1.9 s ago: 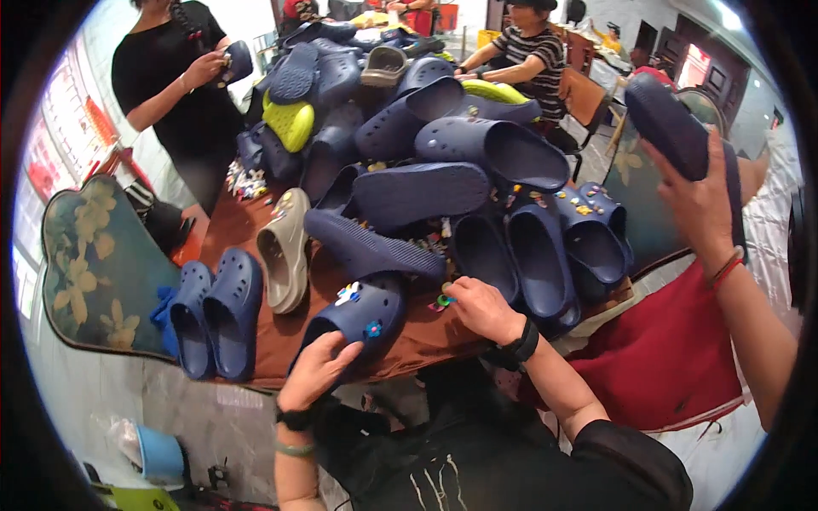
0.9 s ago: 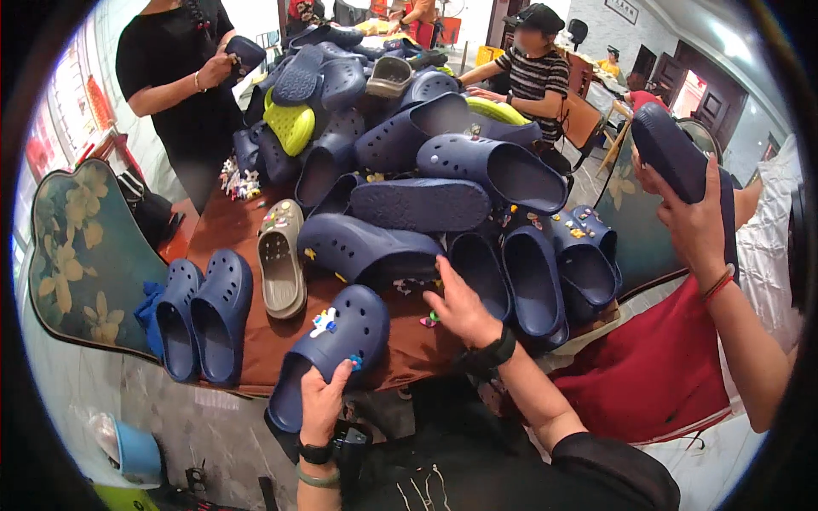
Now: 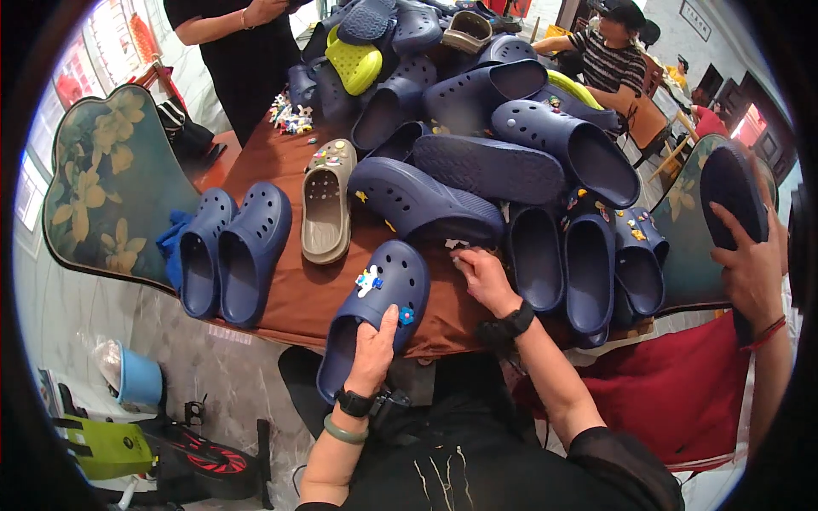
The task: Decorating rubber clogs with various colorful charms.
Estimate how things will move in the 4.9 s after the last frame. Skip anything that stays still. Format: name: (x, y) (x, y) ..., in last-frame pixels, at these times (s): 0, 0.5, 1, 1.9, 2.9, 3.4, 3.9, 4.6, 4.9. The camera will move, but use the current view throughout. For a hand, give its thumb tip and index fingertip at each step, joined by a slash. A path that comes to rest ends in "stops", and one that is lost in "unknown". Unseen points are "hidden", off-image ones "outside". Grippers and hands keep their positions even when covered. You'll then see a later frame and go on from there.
navy clog with white and blue charms: (373, 317) (370, 320) (369, 314) (391, 316) (380, 312) (381, 310) (390, 313) (397, 311) (398, 310)
small white bunny charm: (455, 257) (413, 279) (411, 283) (438, 309) stops
green and pink charm: hidden hidden hidden (474, 291) (440, 278) (437, 276) (441, 282) (434, 283) (434, 284)
left hand: (390, 306)/(403, 310) (395, 309)/(403, 306) (395, 311)/(402, 305) (405, 324)/(407, 310) (401, 304)/(409, 298) (401, 304)/(413, 298) (403, 311)/(406, 310) (395, 314)/(398, 301) (396, 314)/(400, 301)
right hand: (459, 264)/(453, 254) (413, 286)/(411, 277) (410, 283)/(422, 259) (474, 300)/(475, 287) (453, 295)/(444, 282) (454, 307)/(441, 281) (443, 290)/(451, 279) (432, 289)/(449, 265) (430, 286)/(450, 267)

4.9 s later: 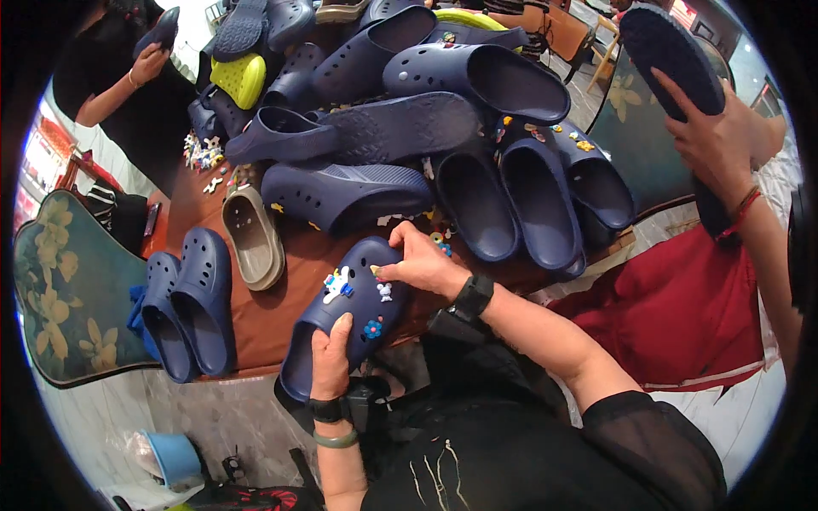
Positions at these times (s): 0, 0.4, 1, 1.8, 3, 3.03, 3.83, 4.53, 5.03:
navy clog with white and blue charms: (343, 314) (328, 327) (326, 331) (320, 331) (323, 336) (323, 335) (326, 333) (318, 319) (315, 317)
plain navy clog: (166, 317) (166, 317) (166, 317) (166, 317) (166, 317) (166, 317) (166, 317) (166, 317) (141, 302)
navy clog: (202, 303) (202, 303) (202, 303) (202, 303) (202, 303) (202, 303) (202, 303) (202, 303) (192, 280)
small white bunny charm: (385, 291) (365, 304) (366, 305) (368, 303) (368, 308) (367, 308) (374, 309) (341, 271) (341, 273)
green and pink charm: (377, 271) (361, 286) (363, 285) (367, 284) (368, 289) (368, 288) (376, 291) (335, 257) (336, 259)
round green charm: hidden (431, 255) (431, 254) (351, 276) (341, 279) (342, 279) (365, 273) (311, 255) (315, 252)
left hand: (347, 316)/(349, 300) (320, 325)/(329, 309) (323, 322)/(328, 310) (330, 320)/(338, 305) (333, 325)/(341, 310) (333, 325)/(341, 311) (341, 322)/(349, 306) (215, 336)/(209, 337) (167, 300)/(160, 302)
right hand: (377, 273)/(392, 246) (430, 296)/(436, 289) (440, 252)/(437, 247) (375, 285)/(356, 275) (348, 281)/(352, 278) (348, 281)/(352, 277) (368, 279)/(359, 257) (331, 318)/(364, 260) (325, 356)/(318, 300)

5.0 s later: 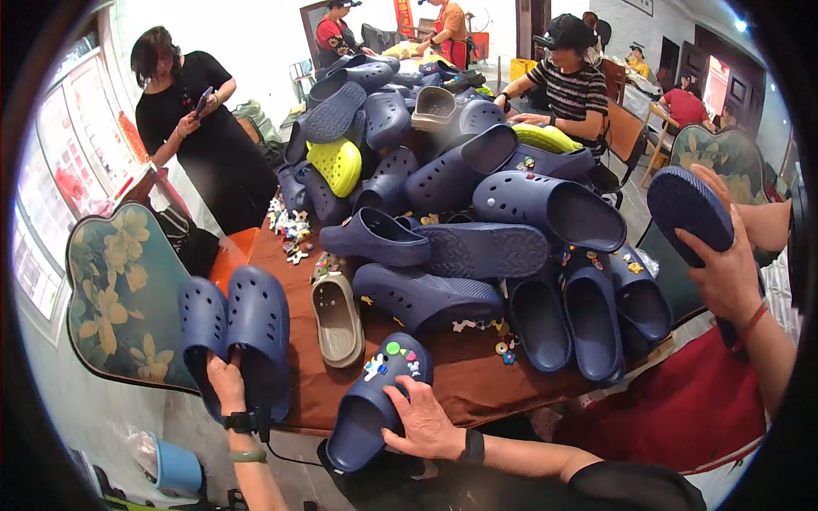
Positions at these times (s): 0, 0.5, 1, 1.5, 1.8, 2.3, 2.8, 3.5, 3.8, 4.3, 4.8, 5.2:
navy clog with white and blue charms: (380, 399) (404, 416) (391, 391) (275, 371) (264, 355) stops
plain navy clog: (204, 342) (367, 182) (375, 226) stops
navy clog: (259, 339) (433, 190) (443, 250) (443, 250) (443, 250) (443, 250) (428, 307) (410, 402) (400, 409) (390, 419) stops
small white bunny charm: (414, 368) (404, 352) (393, 335) (279, 324) (274, 314) stops
green and pink charm: (410, 355) (397, 343) (384, 331) (267, 318) (269, 308) stops
round green charm: (394, 347) (380, 340) (367, 333) (251, 321) (256, 309) stops
yellow smiley charm: (501, 347) (501, 347) (501, 347) (501, 347) (501, 347) (501, 347) (501, 347) (462, 361) (444, 366) (414, 374) (410, 377) (408, 379)
left hand: (232, 349)/(222, 347) (413, 185)/(388, 190) (408, 441)/(354, 394) (269, 398)/(257, 378) (248, 379)/(237, 367) (385, 319)/(391, 318) (368, 393)/(369, 370) (348, 409)/(339, 401) (411, 401)/(411, 388) (416, 404)/(417, 392) (420, 404)/(419, 391) (421, 411)/(422, 398)
right hand: (383, 432)/(388, 386) (417, 405)/(404, 380) (425, 383)/(411, 358) (404, 425)/(394, 411) (451, 403)/(449, 391) (552, 362)/(551, 356) (547, 364)/(547, 357) (499, 354)/(496, 336) (499, 347)/(495, 335) (418, 374)/(413, 367) (421, 378)/(410, 373) (423, 391)/(404, 384)

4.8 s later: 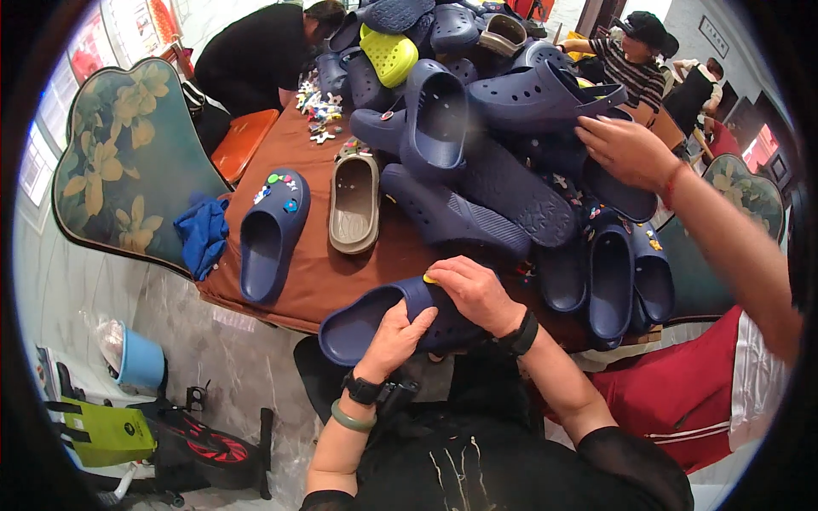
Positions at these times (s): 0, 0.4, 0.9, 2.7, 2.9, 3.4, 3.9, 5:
navy clog with small yellow charms: (454, 215) (454, 215) (454, 215) (454, 215) (454, 215) (454, 215) (454, 215) (430, 215)
navy clog: (399, 321) (402, 317) (436, 307) (409, 306) (407, 314) (414, 312) (427, 309) (331, 354)
yellow smiley charm: (429, 278) (426, 281) hidden (417, 269) (418, 276) (412, 274) (405, 272) (306, 345)
blue flower charm: hidden hidden hidden (434, 323) (432, 324) (428, 324) (423, 325) (327, 398)
left hand: (434, 310)/(434, 297) (434, 318)/(436, 305) (426, 310)/(428, 301) (418, 282)/(408, 308) (436, 309)/(421, 318) (430, 327)/(426, 313) (425, 334)/(416, 312) (332, 405)/(320, 375)
right hand: (443, 282)/(435, 272) (440, 297)/(423, 284) (411, 276)/(420, 266) (435, 327)/(443, 318) (435, 329)/(445, 322) (497, 292)/(496, 276) (503, 298)/(505, 285) (448, 284)/(449, 251)

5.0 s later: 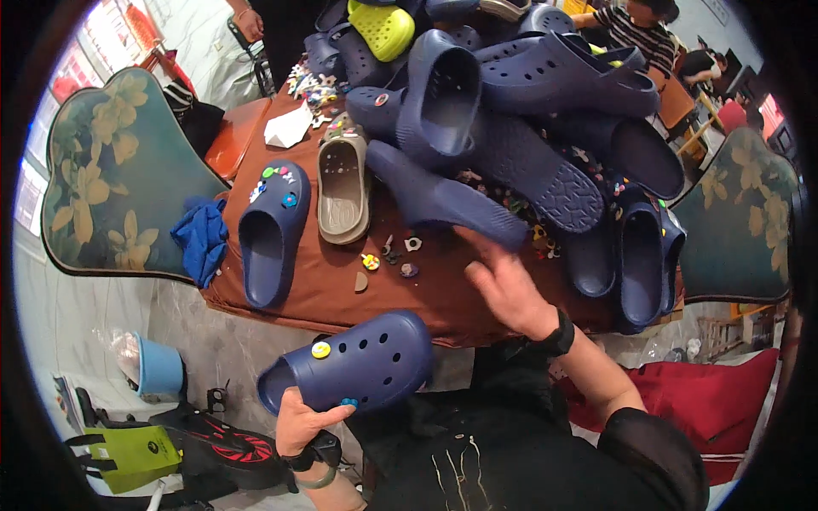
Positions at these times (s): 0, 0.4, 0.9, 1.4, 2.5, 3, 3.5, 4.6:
navy clog: (348, 368) (346, 372) (361, 372) (417, 301) (415, 302) (421, 307) (422, 309) (409, 312)
yellow smiley charm: (321, 350) (334, 351) (346, 348) (417, 263) (419, 268) (414, 278) (414, 285) (424, 276)
blue flower charm: (348, 404) (355, 402) (368, 401) (428, 319) (431, 326) (427, 339) stops
tan half-round charm: (360, 282) (361, 284) (428, 280) (530, 263) (473, 307) (474, 318) stops
yellow cartoon charm: (369, 262) (370, 262) (443, 260) (512, 258) hidden hidden hidden (452, 276)
black and white charm: (413, 244) (417, 243) hidden hidden (535, 255) stops
left hand: (353, 411)/(338, 380) (360, 414)/(346, 380) (372, 410)/(358, 377) (431, 324)/(426, 304) (433, 309)/(431, 298) (429, 318)/(426, 305) (429, 325)/(421, 307) (438, 311)/(434, 304)
right hand: (468, 274)/(468, 238) (381, 302)/(365, 271) (433, 285)/(431, 267) (525, 266)/(529, 255) (466, 313)/(475, 272) (500, 294)/(509, 278) (512, 266)/(513, 253) (466, 292)/(462, 277)

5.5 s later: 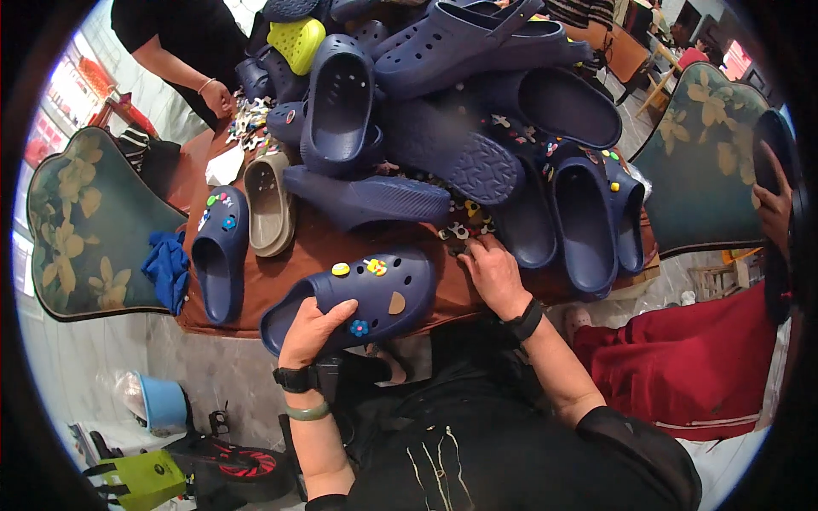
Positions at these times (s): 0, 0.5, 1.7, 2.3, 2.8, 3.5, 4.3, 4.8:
navy clog: (349, 301) (346, 306) (349, 304) (348, 302) (348, 314) (342, 308) (334, 310) (337, 313)
round purple charm: hidden (423, 271) (412, 282) (407, 283) (415, 291) (413, 283) stops
small red charm: hidden hidden hidden hidden (471, 239) (416, 253) (399, 261) (402, 261)
left hand: (354, 305)/(355, 297) (355, 302)/(356, 292) (359, 308)/(360, 297) (352, 308)/(346, 293) (365, 318)/(366, 304) (358, 305)/(358, 294) (360, 304)/(362, 293) (365, 305)/(373, 293)
right hand: (467, 256)/(470, 242) (425, 271)/(427, 267) (406, 283)/(412, 254) (459, 256)/(464, 232) (472, 252)/(475, 241) (422, 262)/(425, 249) (423, 279)/(408, 268) (408, 259)/(411, 256)

